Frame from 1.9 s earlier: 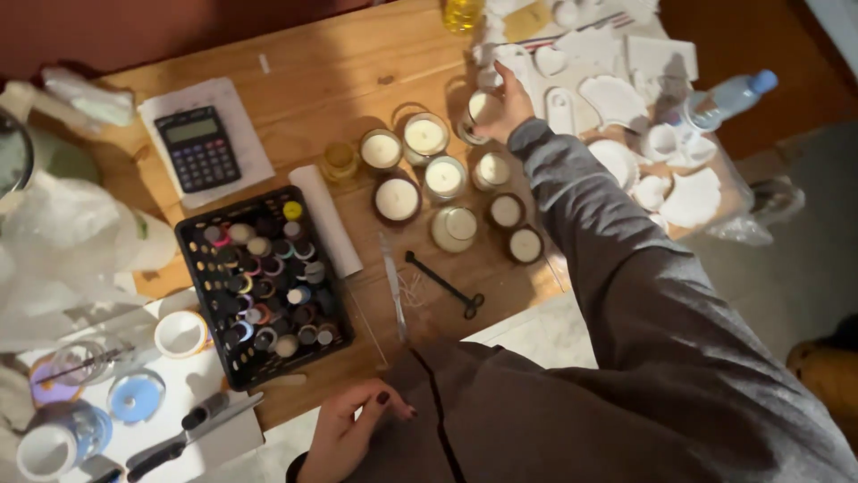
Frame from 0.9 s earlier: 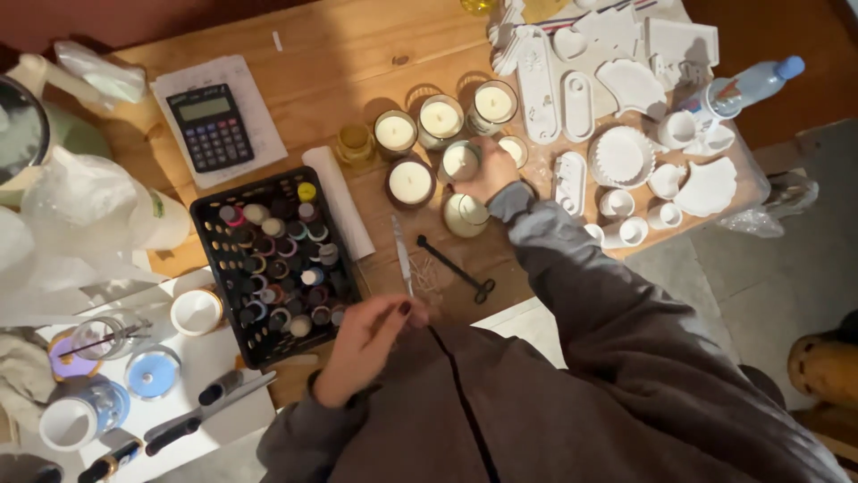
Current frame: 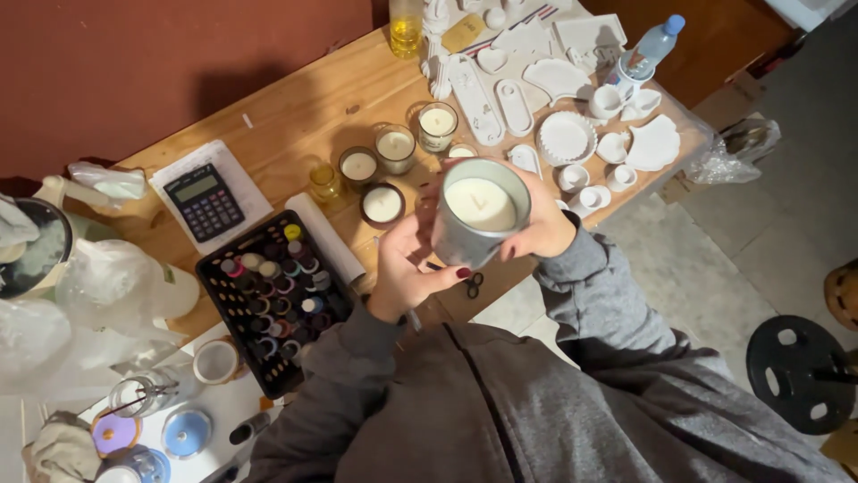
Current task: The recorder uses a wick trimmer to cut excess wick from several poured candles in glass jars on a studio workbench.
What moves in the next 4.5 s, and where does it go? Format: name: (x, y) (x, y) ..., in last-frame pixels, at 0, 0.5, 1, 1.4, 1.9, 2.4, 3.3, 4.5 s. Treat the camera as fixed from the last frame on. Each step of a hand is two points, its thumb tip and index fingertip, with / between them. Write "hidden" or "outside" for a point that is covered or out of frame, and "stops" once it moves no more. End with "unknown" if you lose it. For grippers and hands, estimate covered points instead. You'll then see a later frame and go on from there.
grey cup candle: (480, 211) (425, 239) (382, 274) (415, 157) (409, 178) stops
rounded glass candle with pale green wax: (414, 213) (414, 213) (414, 213) (414, 213) (414, 213) (414, 213) (453, 229) (456, 246)
left hand: (464, 271)/(453, 212) (406, 296)/(422, 250) (379, 333)/(343, 279) (333, 280)/(301, 255) (293, 328)/(282, 321) (308, 327)/(301, 316) (438, 263)/(421, 215) (410, 264)/(419, 219)
right hand: (501, 258)/(452, 159) (466, 204)/(440, 205) (426, 340)/(368, 211) (412, 180)/(420, 128) (407, 198)/(419, 152) (426, 240)/(442, 196) (493, 219)/(442, 226) (449, 293)/(476, 208)

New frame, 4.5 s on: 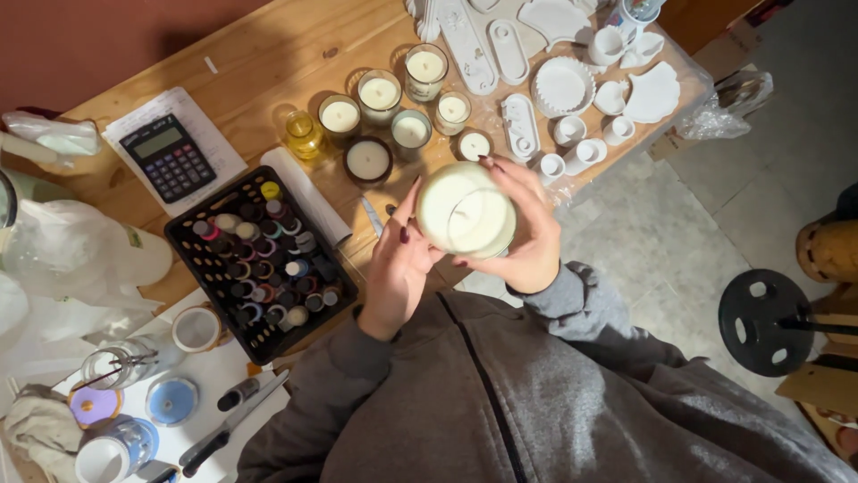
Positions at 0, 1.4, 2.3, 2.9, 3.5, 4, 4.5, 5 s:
rounded glass candle with pale green wax: (465, 211) (475, 172) (433, 185) (411, 180) stops
brown wooden bowl candle: (367, 161) (367, 161) (367, 161) (349, 170) (349, 169) (350, 208) (357, 218) (343, 244)
left hand: (415, 229)/(423, 180) (424, 142)/(495, 149) (276, 274)/(288, 249) (247, 311)/(254, 284) (251, 282)/(265, 264) (299, 203)/(345, 181) (286, 212)/(357, 187) (274, 214)/(353, 195)
right hand: (456, 261)/(490, 169) (506, 141)/(470, 92) (437, 202)/(448, 163) (339, 206)/(370, 146) (339, 196)/(377, 143) (364, 260)/(398, 161) (362, 286)/(397, 183) (357, 321)/(398, 216)

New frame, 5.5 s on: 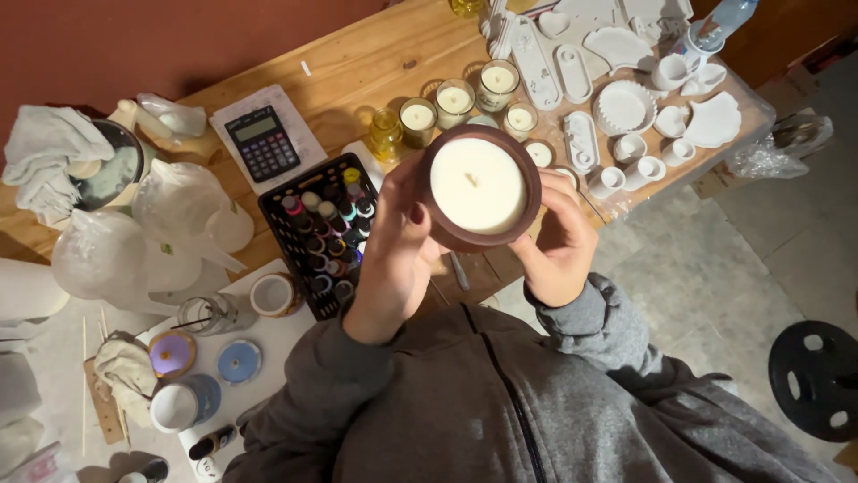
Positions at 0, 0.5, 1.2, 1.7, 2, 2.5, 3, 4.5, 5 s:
brown wooden bowl candle: (479, 188) (484, 200) (488, 227) (498, 221) (494, 212) (497, 211) (495, 203) (430, 175) (440, 166)
left hand: (415, 207)/(433, 154) (477, 265)/(428, 159) (511, 281)/(437, 202) (520, 281)/(449, 201) (510, 291)/(442, 182) (469, 269)/(463, 185) (477, 262)/(452, 176) (339, 254)/(323, 230) (301, 259)/(279, 232)
right hand: (500, 233)/(526, 184) (511, 220)/(512, 184) (496, 248)/(506, 227) (502, 240)/(510, 230) (643, 218)/(642, 224) (542, 229)/(548, 232) (553, 281)/(556, 251) (413, 199)/(448, 162) (426, 204)/(457, 160)

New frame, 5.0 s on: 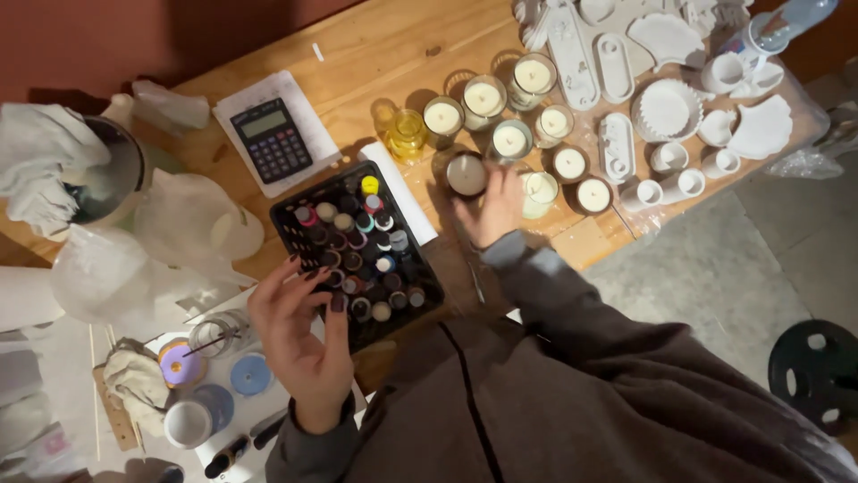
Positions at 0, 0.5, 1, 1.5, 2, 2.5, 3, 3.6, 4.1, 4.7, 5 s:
dotted amber glass candle: (444, 119) (436, 118) (502, 236) (562, 272) (553, 266) (555, 280) (572, 316) (614, 371) (605, 324) (625, 347) (631, 351)
left hand: (335, 299)/(312, 272) (335, 293)/(317, 271) (474, 245)/(452, 176) (505, 259)/(510, 200) (509, 257)/(507, 203) (511, 260)/(506, 208) (518, 274)/(518, 231) (559, 316)/(548, 258) (571, 334)/(570, 258) (558, 364)/(582, 279) (518, 286)/(550, 231)
right hand: (455, 203)/(494, 158) (440, 145)/(448, 88) (495, 264)/(507, 180) (567, 276)/(559, 207) (495, 268)/(496, 260) (514, 262)/(521, 267) (619, 291)/(617, 286) (613, 310)/(638, 292) (601, 329)/(637, 293) (570, 369)/(606, 264) (558, 345)/(622, 267)

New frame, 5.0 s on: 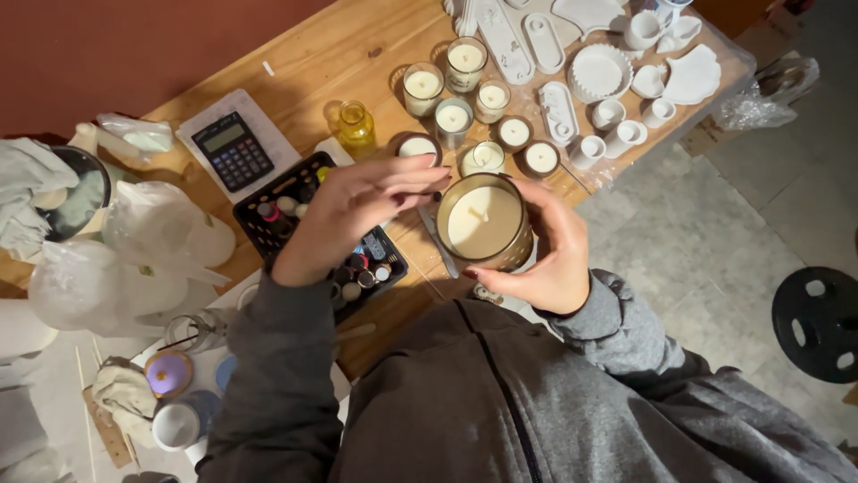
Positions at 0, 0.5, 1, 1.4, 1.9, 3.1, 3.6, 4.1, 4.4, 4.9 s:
left hand: (416, 213)/(440, 163) (452, 192)/(457, 174) (446, 192)/(452, 176) (450, 188)/(454, 175) (453, 187)/(455, 176) (453, 174)/(448, 167) (454, 175)/(450, 169) (451, 181)/(453, 170) stops
right hand: (472, 269)/(509, 183) (457, 267)/(495, 184) (460, 266)/(497, 182) (457, 267)/(496, 181) (458, 266)/(496, 183) (446, 260)/(492, 183) stops

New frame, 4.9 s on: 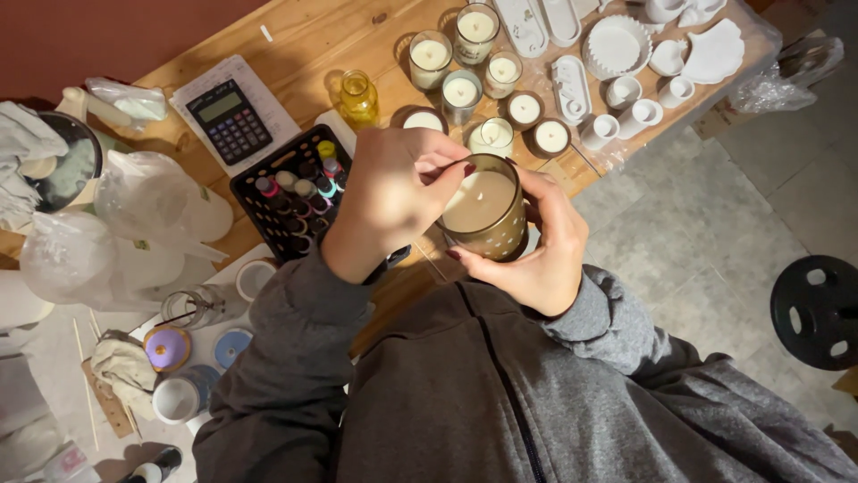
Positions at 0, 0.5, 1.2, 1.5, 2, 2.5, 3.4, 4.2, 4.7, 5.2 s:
dotted amber glass candle: (483, 208) (500, 200) (385, 72) (370, 87) (370, 87) (370, 87) (370, 87) (370, 87) (370, 87) hidden
small yellow glass bottle: (357, 99) (357, 99) (357, 99) (357, 99) (357, 99) (326, 56) (338, 49) (338, 49) (338, 49) hidden
black plastic basket of small bottles: (304, 205) (304, 205) (304, 205) (304, 205) (304, 205) (304, 205) (304, 205) (272, 198) outside outside
left hand: (461, 166)/(464, 154) (383, 149)/(390, 141) (269, 280)/(283, 276) (281, 299)/(277, 287) (272, 296)/(290, 300) (246, 320)/(279, 314) (300, 329)/(308, 330) (299, 289)/(306, 287) (261, 293)/(261, 251) (264, 324)/(269, 294)
right hand: (455, 249)/(505, 169) (480, 250)/(534, 156) (390, 101)/(374, 38) (385, 112)/(368, 60) (357, 125)/(335, 70) (332, 56)/(330, 19) (387, 225)/(384, 214) (355, 191)/(349, 188) outside outside

